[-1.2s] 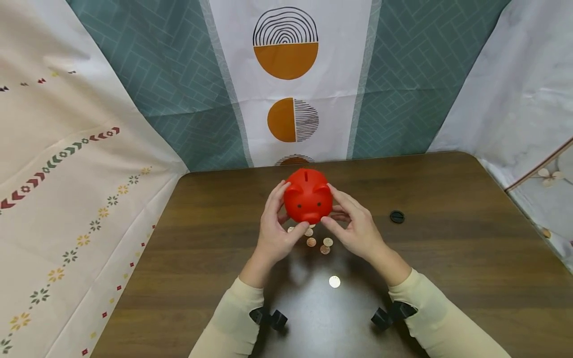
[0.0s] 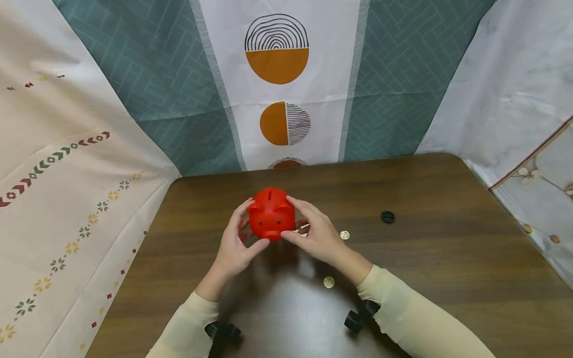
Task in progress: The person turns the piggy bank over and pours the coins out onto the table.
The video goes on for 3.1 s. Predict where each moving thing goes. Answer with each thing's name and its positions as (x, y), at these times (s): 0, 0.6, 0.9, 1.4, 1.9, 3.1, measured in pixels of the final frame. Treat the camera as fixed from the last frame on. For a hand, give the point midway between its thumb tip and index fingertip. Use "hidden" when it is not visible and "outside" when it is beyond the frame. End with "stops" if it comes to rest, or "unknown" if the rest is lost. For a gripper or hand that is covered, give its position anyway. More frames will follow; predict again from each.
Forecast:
red piggy bank: (271, 214) (254, 221) (245, 224) (244, 229) (237, 222) (234, 208)
left hand: (258, 221) (243, 229) (233, 231) (232, 236) (226, 229) (224, 216)
right hand: (280, 216) (262, 224) (252, 226) (250, 228) (243, 221) (241, 208)

